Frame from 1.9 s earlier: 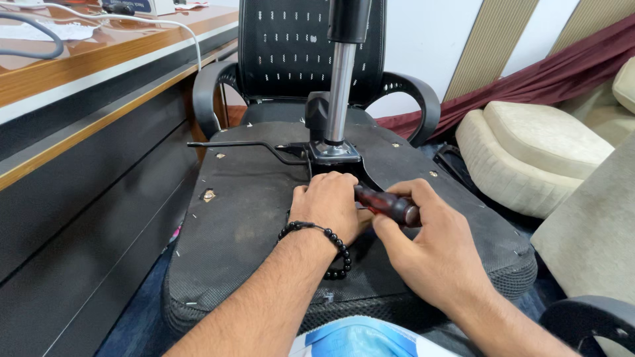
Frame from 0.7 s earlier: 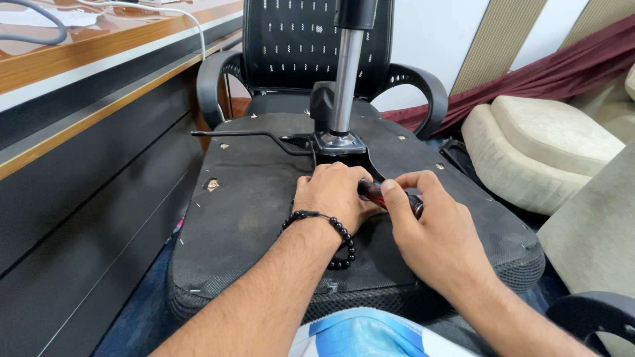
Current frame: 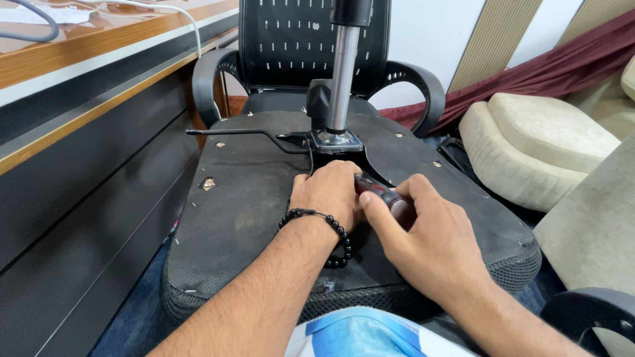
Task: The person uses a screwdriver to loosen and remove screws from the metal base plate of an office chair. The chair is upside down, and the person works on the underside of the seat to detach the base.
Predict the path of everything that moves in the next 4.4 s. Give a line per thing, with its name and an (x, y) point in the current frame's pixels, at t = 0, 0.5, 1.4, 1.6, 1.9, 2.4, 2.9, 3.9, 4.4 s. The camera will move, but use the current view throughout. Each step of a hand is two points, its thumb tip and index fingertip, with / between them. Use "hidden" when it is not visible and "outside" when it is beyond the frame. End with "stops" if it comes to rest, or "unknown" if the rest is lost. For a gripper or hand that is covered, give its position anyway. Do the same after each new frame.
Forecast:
left hand: (364, 201)/(359, 183) (364, 199)/(365, 176) (365, 204)/(356, 178) (369, 199)/(361, 192) (375, 203)/(359, 176) (382, 204)/(361, 190) (382, 204)/(359, 194) (372, 199)/(367, 184) (375, 197)/(361, 189)
right hand: (365, 200)/(397, 211) (363, 198)/(401, 195) (368, 211)/(395, 198) (371, 191)/(400, 205) (373, 203)/(386, 179) (386, 199)/(393, 189) (388, 197)/(398, 201) (372, 197)/(401, 199) (374, 197)/(392, 196)

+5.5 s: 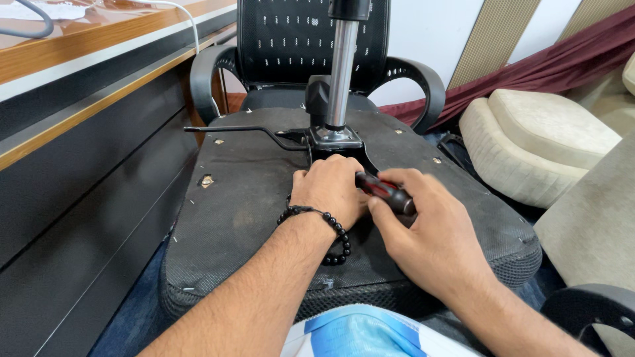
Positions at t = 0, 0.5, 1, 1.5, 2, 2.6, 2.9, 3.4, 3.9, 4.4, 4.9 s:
left hand: (371, 199)/(359, 185) (369, 206)/(359, 185) (382, 199)/(360, 186) (381, 197)/(361, 187) (379, 197)/(359, 175) (381, 199)/(360, 192) (376, 199)/(358, 181) (377, 201)/(360, 178) (374, 197)/(358, 178) (386, 205)/(359, 187) (378, 197)/(359, 177)
right hand: (371, 199)/(382, 174) (370, 204)/(377, 178) (374, 194)/(384, 180) (372, 191)/(387, 185) (379, 200)/(389, 187) (374, 191)/(387, 192) (373, 200)/(381, 176) (370, 201)/(380, 182) (370, 195)/(387, 184) (389, 213)/(379, 186) (374, 194)/(395, 179)

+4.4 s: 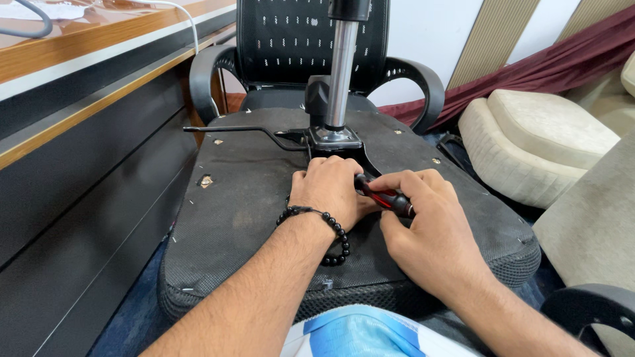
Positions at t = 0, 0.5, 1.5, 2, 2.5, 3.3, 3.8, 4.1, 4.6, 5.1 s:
right hand: (389, 213)/(379, 186) (374, 194)/(395, 179) (378, 196)/(391, 179) (378, 199)/(387, 182) (372, 197)/(385, 180) (376, 192)/(391, 184) (381, 198)/(393, 188) (374, 195)/(394, 189) (380, 208)/(383, 188) (376, 192)/(391, 193)

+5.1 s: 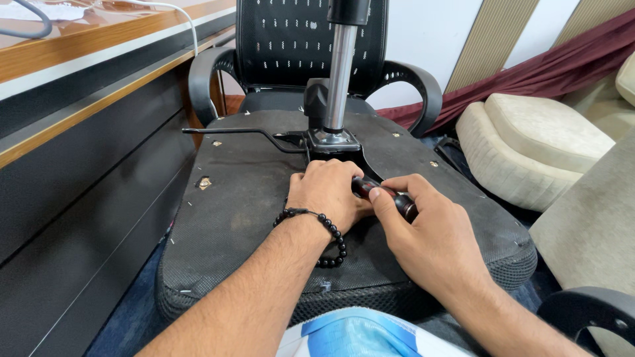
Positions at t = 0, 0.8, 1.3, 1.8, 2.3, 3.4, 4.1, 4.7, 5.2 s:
left hand: (383, 203)/(361, 188) (368, 204)/(360, 179) (363, 202)/(358, 179) (362, 202)/(358, 178) (372, 205)/(359, 181) (366, 200)/(359, 178) (367, 201)/(358, 180) (369, 198)/(361, 174) (376, 200)/(361, 174)
right hand: (373, 193)/(389, 194) (362, 195)/(379, 185) (359, 196)/(377, 186) (359, 197)/(377, 185) (369, 209)/(371, 183) (364, 197)/(378, 184) (362, 196)/(383, 196) (367, 204)/(388, 181) (366, 203)/(372, 180)

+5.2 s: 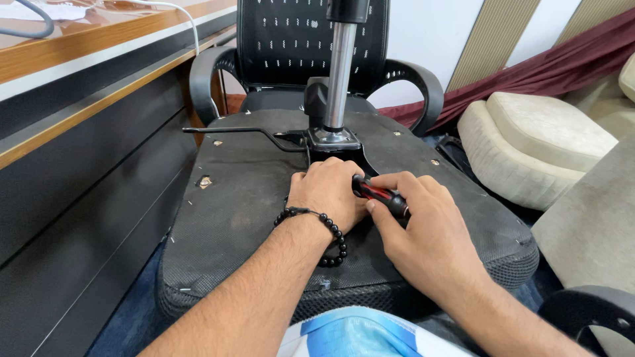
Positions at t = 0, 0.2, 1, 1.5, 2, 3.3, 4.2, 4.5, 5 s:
red and black screwdriver: (375, 193) (378, 189) (375, 180) (375, 183) (374, 184) (375, 183) (374, 186) stops
left hand: (377, 199)/(363, 173) (374, 198)/(358, 183) (372, 194)/(359, 181) (374, 196)/(359, 181) (372, 193)/(360, 186) (381, 190)/(364, 175) (366, 194)/(362, 176) (370, 193)/(363, 175) (367, 198)/(360, 181)
right hand: (368, 202)/(374, 179) (370, 191)/(398, 177) (371, 184)/(408, 195) (372, 185)/(395, 224) (375, 200)/(398, 206) (382, 196)/(406, 208) (371, 202)/(403, 194) (368, 195)/(404, 181) (366, 197)/(396, 232)

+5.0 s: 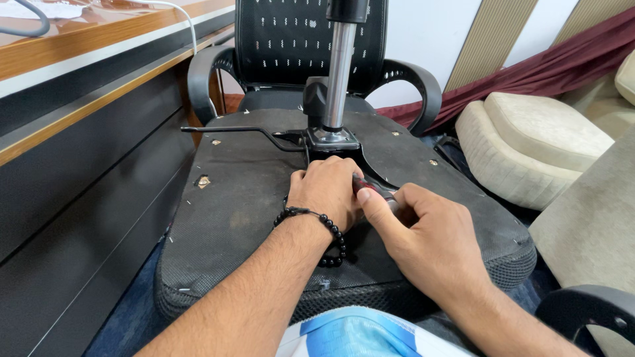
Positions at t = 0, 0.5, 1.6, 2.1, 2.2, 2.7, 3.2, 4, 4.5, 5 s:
right hand: (365, 196)/(394, 232) (379, 208)/(398, 180) (376, 205)/(376, 182) (371, 199)/(378, 178) (370, 200)/(372, 175) (373, 211)/(371, 185) (374, 197)/(391, 197) (373, 201)/(376, 179) (369, 192)/(396, 177) (371, 208)/(372, 179)

